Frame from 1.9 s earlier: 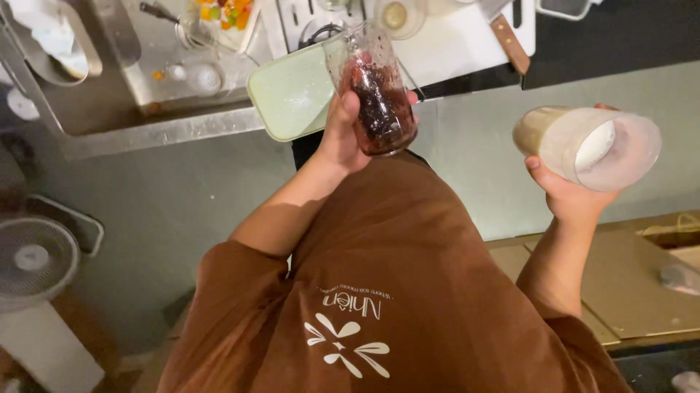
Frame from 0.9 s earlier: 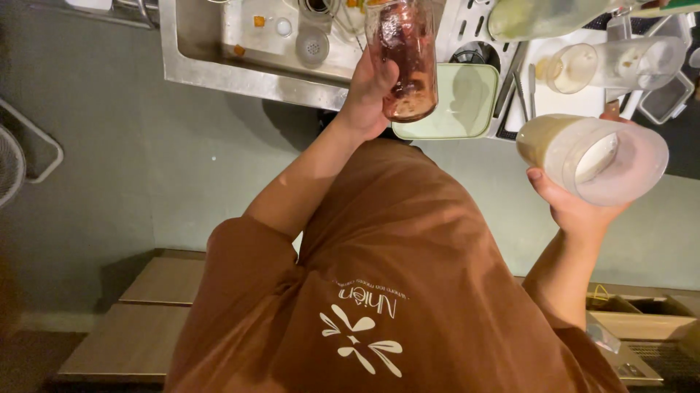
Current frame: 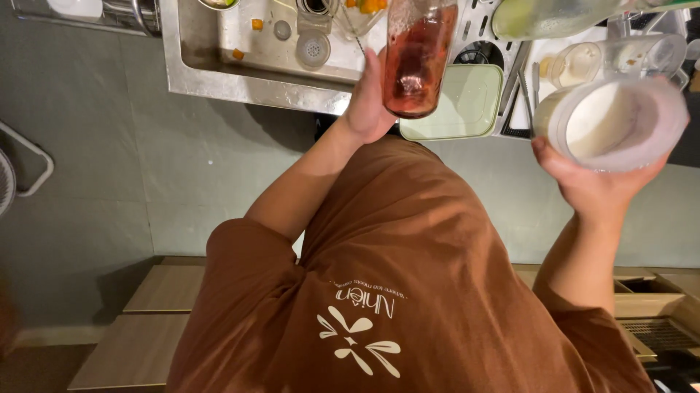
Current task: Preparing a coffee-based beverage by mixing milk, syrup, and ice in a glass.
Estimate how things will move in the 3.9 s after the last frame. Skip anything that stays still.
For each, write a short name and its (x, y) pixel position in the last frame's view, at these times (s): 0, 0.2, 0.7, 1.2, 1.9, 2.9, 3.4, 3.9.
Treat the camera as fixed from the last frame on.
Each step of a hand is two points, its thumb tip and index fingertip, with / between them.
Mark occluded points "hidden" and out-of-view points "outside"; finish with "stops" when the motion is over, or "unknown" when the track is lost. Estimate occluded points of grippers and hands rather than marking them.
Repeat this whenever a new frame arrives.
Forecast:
drinking glass with red syrup: (418, 57) (414, 60) (445, 78) (442, 67) (438, 68) (405, 60) (210, 197) (555, 108)
frosted plastic shaker cup: (610, 123) (625, 83) (600, 40) (569, 48) (554, 49) (475, 43) (324, 33) hidden
left hand: (376, 62)/(418, 31) (403, 98)/(426, 41) (441, 127)/(439, 52) (434, 105)/(430, 29) (435, 104)/(427, 33) (422, 95)/(389, 31) (266, 180)/(200, 165) (563, 138)/(581, 52)
right hand: (543, 143)/(639, 93) (550, 119)/(665, 48) (561, 83)/(649, 8) (564, 76)/(637, 0) (561, 71)/(605, 12) (474, 85)/(491, 10) (340, 65)/(338, 32) (501, 165)/(499, 150)

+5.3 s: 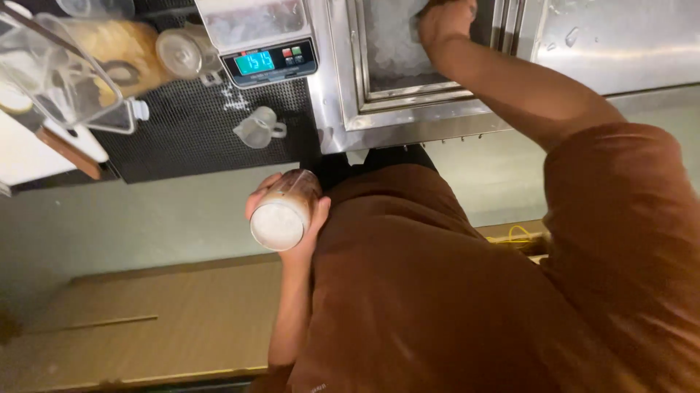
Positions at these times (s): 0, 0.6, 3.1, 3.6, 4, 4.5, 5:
drinking glass with red syrup: (285, 211) (290, 144) (244, 198) stops
metal ice scoop: hidden (331, 99) outside stops
long dark measuring spoon: (68, 48) hidden hidden (160, 184) (166, 176) (156, 182) (130, 270)
left hand: (329, 201)/(265, 190) (317, 146)/(267, 133) (197, 182)/(165, 172) (196, 176)/(168, 167) (191, 177)/(164, 169) (162, 208)/(141, 201) (151, 227)/(113, 220)

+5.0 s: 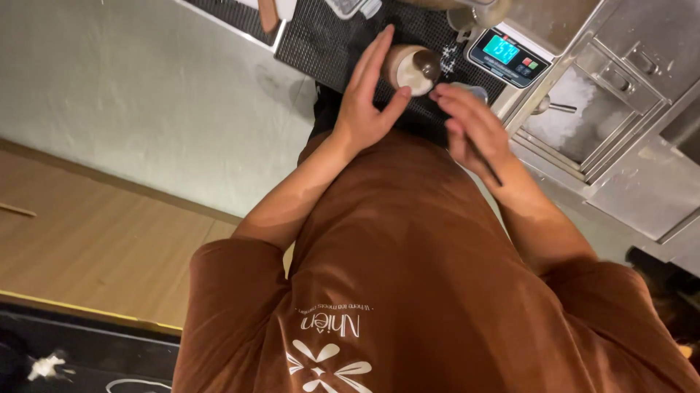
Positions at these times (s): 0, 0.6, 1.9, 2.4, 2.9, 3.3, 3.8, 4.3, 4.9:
drinking glass with red syrup: (410, 70) (410, 70) (410, 70) (410, 70) (410, 70) (410, 70) (410, 70) (393, 59) (407, 68)
long dark measuring spoon: (459, 118) (457, 92) hidden hidden hidden (449, 104) (433, 107) (478, 97) (575, 54)
left hand: (405, 82)/(390, 34) (412, 59)/(394, 42) (415, 19)/outside (430, 8)/(421, 2) (408, 9)/outside (405, 61)/(384, 53) (402, 56)/(385, 48) (395, 80)/(377, 39) (429, 97)/(381, 24)
right hand: (471, 106)/(456, 93) (443, 98)/(436, 77) unknown

